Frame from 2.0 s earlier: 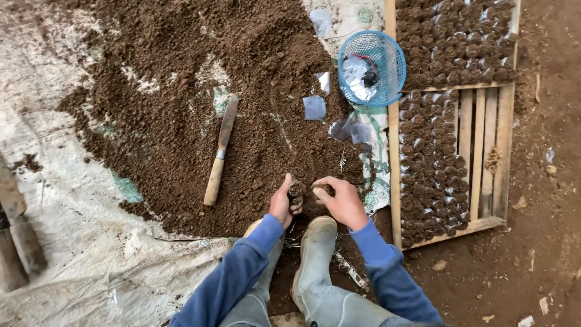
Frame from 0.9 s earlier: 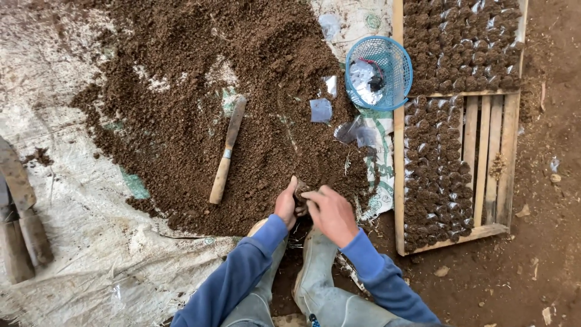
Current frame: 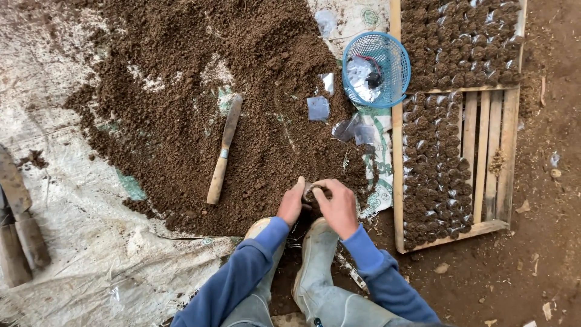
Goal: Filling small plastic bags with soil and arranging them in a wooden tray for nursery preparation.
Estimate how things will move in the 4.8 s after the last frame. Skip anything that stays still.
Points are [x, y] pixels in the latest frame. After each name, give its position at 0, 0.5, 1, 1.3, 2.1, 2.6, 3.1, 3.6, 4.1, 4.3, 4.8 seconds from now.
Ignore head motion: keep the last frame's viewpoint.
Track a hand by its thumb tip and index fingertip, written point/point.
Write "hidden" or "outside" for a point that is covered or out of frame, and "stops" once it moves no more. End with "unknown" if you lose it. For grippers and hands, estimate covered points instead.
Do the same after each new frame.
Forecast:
small soil-filled plastic bag: [310, 193] [304, 193] [266, 191] [259, 209] [322, 262] [329, 252] [326, 219] [336, 197] [353, 216] [339, 221] [394, 177]
left hand: [305, 175]/[313, 186] [294, 176]/[308, 190] [251, 170]/[271, 186] [240, 176]/[266, 206] [305, 226]/[319, 263] [314, 230]/[335, 248] [314, 197]/[333, 208] [329, 167]/[348, 181] [337, 177]/[358, 215] [315, 188]/[341, 185] [312, 190]/[315, 192]
right hand: [316, 190]/[315, 187] [309, 198]/[305, 192] [279, 169]/[276, 149] [256, 196]/[250, 178] [379, 261]/[366, 229] [361, 278]/[355, 250] [356, 246]/[341, 228] [369, 199]/[355, 191] [377, 207]/[361, 188] [350, 245]/[345, 208] [354, 205]/[343, 188]

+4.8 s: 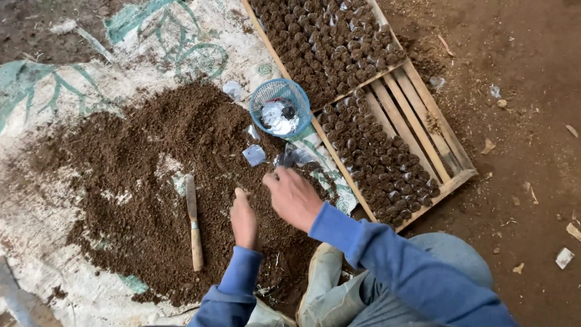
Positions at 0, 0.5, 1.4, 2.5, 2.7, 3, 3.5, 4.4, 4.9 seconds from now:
small soil-filled plastic bag: [305, 157] [339, 127] [397, 124] hidden hidden hidden hidden hidden hidden
small clear plastic bag: [304, 157] [304, 157] [304, 157] [304, 157] [304, 157] [309, 151] [306, 152] [282, 209] [281, 198]
left hand: [237, 187]/[255, 193] [242, 180]/[251, 187] [262, 173]/[260, 176] [247, 178]/[236, 170] [244, 180]/[238, 174] [239, 181]/[240, 180] [235, 184]/[241, 182] [273, 199]/[270, 197] [278, 197]/[273, 195]
right hand: [278, 187]/[268, 180] [337, 133]/[337, 122] [390, 126]/[397, 122] [315, 158]/[318, 149] [310, 164]/[317, 153] [315, 150]/[317, 146] [317, 147]/[319, 144] [282, 205]/[285, 196] [292, 184]/[289, 193]

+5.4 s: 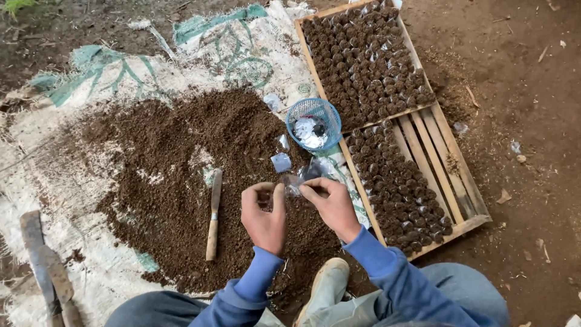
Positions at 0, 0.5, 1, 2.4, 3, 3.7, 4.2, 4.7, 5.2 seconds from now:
small clear plastic bag: [290, 185] [291, 187] [296, 186] [282, 189] [229, 156] [256, 171] [276, 203] [285, 206] [288, 210]
left hand: [280, 185]/[274, 186] [292, 191]/[290, 197] [293, 188]/[285, 185] [287, 189]/[283, 185] [235, 152]/[225, 149] [266, 172]/[254, 167] [274, 205]/[272, 200] [279, 208]/[280, 208] [279, 208]/[277, 210]
right hand: [302, 186]/[303, 186] [292, 197]/[295, 193] [305, 185]/[308, 183] [287, 206]/[283, 207] [293, 224]/[321, 217] [257, 268]/[277, 255] [276, 216]/[280, 224] [298, 199]/[290, 200] [293, 207]/[286, 199]

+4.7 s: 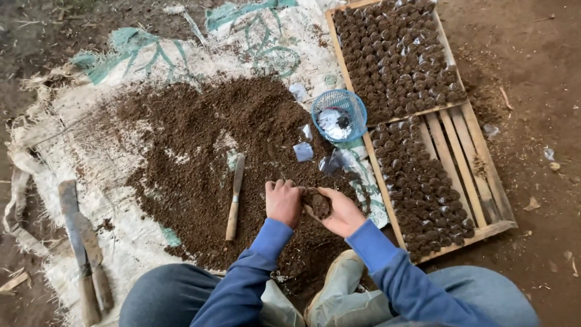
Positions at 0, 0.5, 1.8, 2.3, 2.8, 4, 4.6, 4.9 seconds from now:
small clear plastic bag: [304, 193] [306, 198] [309, 199] [310, 197] [310, 194] [307, 186] [308, 179] [311, 176]
left hand: [298, 195]/[299, 195] [298, 196]/[296, 197] [294, 198]/[295, 202] [298, 200]/[300, 202] [299, 196]/[303, 200] [304, 190]/[297, 181] [305, 183]/[302, 174] [310, 178]/[306, 175]
right hand: [318, 187]/[309, 188] [313, 194]/[306, 187] [309, 197]/[308, 195] [309, 198]/[311, 191] [315, 193]/[316, 191] [316, 192]/[318, 191] [314, 184]/[312, 174] [318, 182]/[316, 175]

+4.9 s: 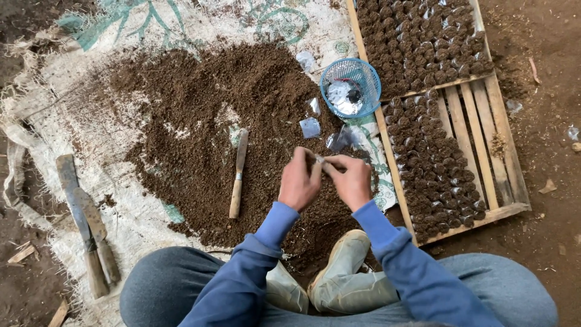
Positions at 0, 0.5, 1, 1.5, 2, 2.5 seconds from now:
small clear plastic bag: [320, 161] [318, 170] [272, 144] [228, 120] [247, 140] [284, 166]
left hand: [318, 164]/[313, 160] [307, 156]/[323, 170] [253, 130]/[271, 139] [207, 108]/[231, 111] [224, 130]/[250, 133] [266, 155]/[290, 157]
right hand: [326, 168]/[325, 160] [326, 166]/[329, 164] [331, 163]/[322, 152] [262, 203]/[263, 191] [264, 203]/[267, 194] [285, 201]/[288, 195]

